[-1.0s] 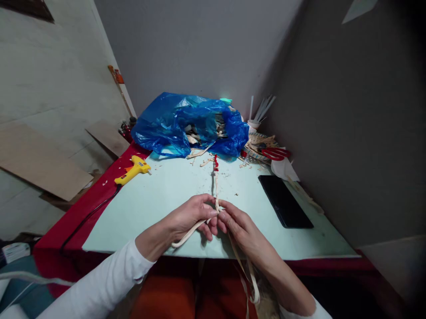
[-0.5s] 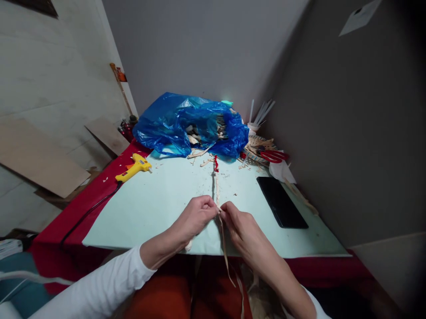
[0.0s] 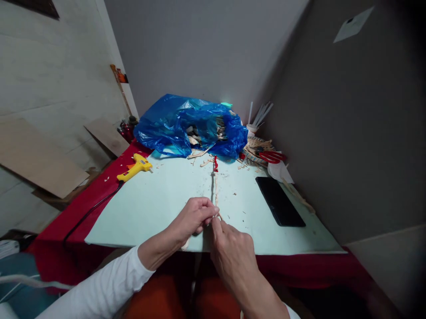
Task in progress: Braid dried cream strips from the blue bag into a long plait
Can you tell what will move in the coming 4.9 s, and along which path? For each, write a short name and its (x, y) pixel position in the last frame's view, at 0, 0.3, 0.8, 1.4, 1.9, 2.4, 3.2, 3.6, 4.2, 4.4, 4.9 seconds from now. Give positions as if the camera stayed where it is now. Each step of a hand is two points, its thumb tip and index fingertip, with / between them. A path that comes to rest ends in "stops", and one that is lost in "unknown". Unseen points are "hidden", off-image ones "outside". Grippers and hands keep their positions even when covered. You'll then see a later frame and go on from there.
left hand: (221, 208)/(213, 215) (220, 208)/(215, 214) (211, 210)/(209, 225) (209, 200)/(210, 211) (221, 205)/(221, 212) (220, 212)/(216, 220) (216, 210)/(214, 209) (211, 210)/(213, 207) (216, 224)/(222, 221) (214, 208)/(219, 211) (223, 208)/(225, 213)
right hand: (225, 236)/(212, 227) (226, 204)/(222, 206) (216, 206)/(213, 223) (220, 204)/(211, 215) (218, 208)/(211, 224) (224, 218)/(225, 230) (214, 207)/(209, 215) (215, 209)/(213, 224) (218, 207)/(214, 220) (220, 205)/(217, 219) (220, 212)/(209, 215)

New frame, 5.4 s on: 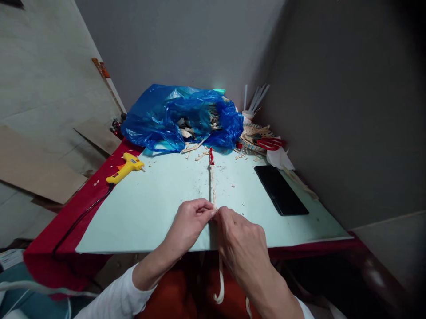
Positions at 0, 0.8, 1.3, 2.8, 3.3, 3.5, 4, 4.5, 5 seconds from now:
left hand: (218, 211)/(219, 214) (217, 208)/(219, 207) (211, 214)/(211, 211) (222, 210)/(219, 218) (223, 213)/(219, 221) (218, 210)/(217, 219) (215, 213)/(215, 217) (209, 230)/(211, 238) (211, 204)/(211, 205)
right hand: (229, 223)/(219, 226) (223, 219)/(220, 216) (213, 207)/(213, 222) (220, 213)/(219, 209) (225, 223)/(222, 233) (222, 241)/(208, 227) (212, 208)/(212, 224) (210, 210)/(202, 219) (216, 209)/(216, 231)

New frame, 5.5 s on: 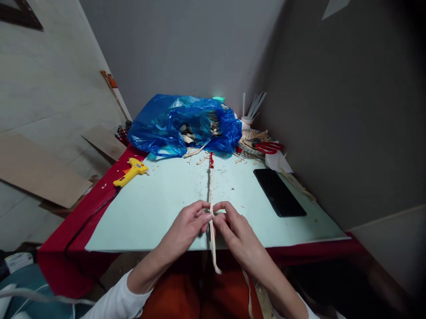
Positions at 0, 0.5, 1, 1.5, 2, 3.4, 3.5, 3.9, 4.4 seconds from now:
left hand: (214, 213)/(216, 215) (214, 214)/(213, 221) (211, 218)/(210, 220) (202, 222)/(201, 219) (221, 258)/(223, 272) (213, 221)/(218, 228) (211, 220)/(216, 227) (210, 219)/(215, 228) (208, 218)/(213, 226)
right hand: (215, 215)/(211, 217) (213, 231)/(208, 234) (214, 217)/(210, 223) (207, 214)/(214, 235) (210, 216)/(203, 230) (217, 251)/(205, 249) (214, 249)/(208, 250) (215, 255)/(206, 232) (224, 232)/(213, 226)

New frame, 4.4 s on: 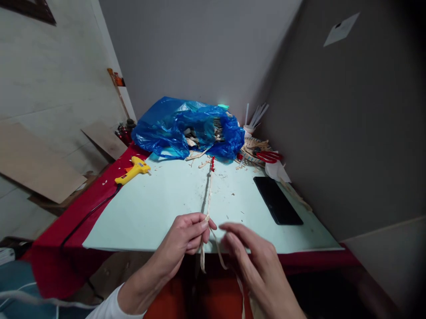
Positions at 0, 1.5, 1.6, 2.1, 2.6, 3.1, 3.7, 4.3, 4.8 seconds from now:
cream plait with loose strip ends: (209, 208) (215, 206) (215, 206) (215, 207) (210, 208) (210, 208) (212, 193) (196, 179) (195, 180)
red string: (212, 164) (212, 164) (212, 164) (212, 164) (212, 164) (213, 162) (215, 158) (220, 156) (219, 155)
left hand: (211, 220)/(215, 229) (218, 217)/(218, 231) (219, 217)/(219, 232) (219, 225)/(218, 242) (216, 221)/(214, 238) (215, 224)/(212, 239) (204, 206)/(199, 221) (181, 188)/(175, 199) (182, 190)/(176, 202)
right hand: (227, 235)/(215, 229) (214, 224)/(205, 232) (214, 225)/(204, 231) (218, 248)/(212, 243) (217, 227)/(219, 243) (212, 167)/(212, 170) (217, 160)/(220, 164) (222, 159)/(223, 158) (222, 158)/(222, 157)

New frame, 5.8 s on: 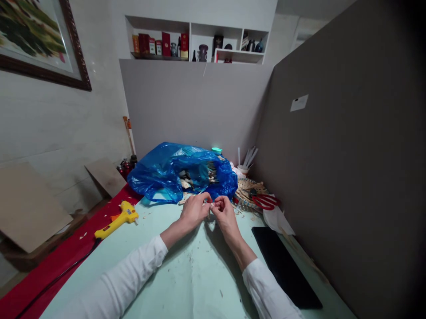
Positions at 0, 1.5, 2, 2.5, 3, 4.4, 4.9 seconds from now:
cream plait with loose strip ends: (208, 211) (195, 230) (196, 221) (211, 223) (199, 232) (211, 237) (215, 201)
red string: (212, 204) (207, 203) (209, 207) (215, 206) (224, 198) (213, 198) (207, 205)
left hand: (209, 204)/(212, 204) (207, 218)/(207, 216) (209, 209)/(207, 210) (208, 212)/(212, 205) (189, 237)/(184, 244) (204, 245)/(208, 251) (212, 210)/(208, 214)
right hand: (212, 205)/(215, 202) (210, 220)/(209, 214) (209, 215)/(208, 210) (214, 207)/(216, 208) (226, 196)/(230, 202) (221, 198)/(215, 196) (214, 211)/(206, 213)

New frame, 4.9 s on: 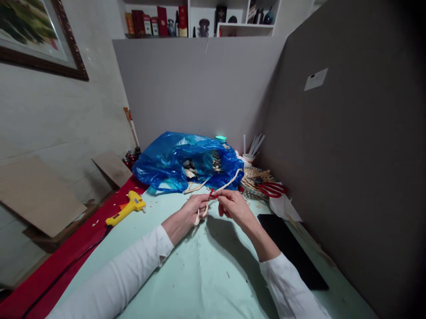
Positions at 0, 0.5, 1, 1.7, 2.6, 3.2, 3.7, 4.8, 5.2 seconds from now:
cream plait with loose strip ends: (220, 189) (220, 188) (211, 191) (222, 190) (222, 194) (219, 192) (212, 205) (213, 192) (209, 184)
red string: (212, 193) (215, 196) (213, 190) (205, 193) (211, 198) (212, 199) (210, 197) (209, 203) hidden
left hand: (217, 198)/(213, 202) (218, 196)/(215, 200) (215, 199)/(213, 203) (213, 204)/(211, 207) (214, 211)/(215, 205) (209, 209)/(216, 203) (209, 203)/(214, 205) (208, 205)/(207, 206) (213, 209)/(217, 207)
right hand: (219, 199)/(211, 201) (224, 201)/(223, 204) (209, 190)/(214, 190) (208, 194)/(212, 195) (215, 208)/(215, 210) (221, 210)/(218, 216) (217, 203)/(212, 204) (214, 211)/(205, 195) (220, 216)/(211, 183)

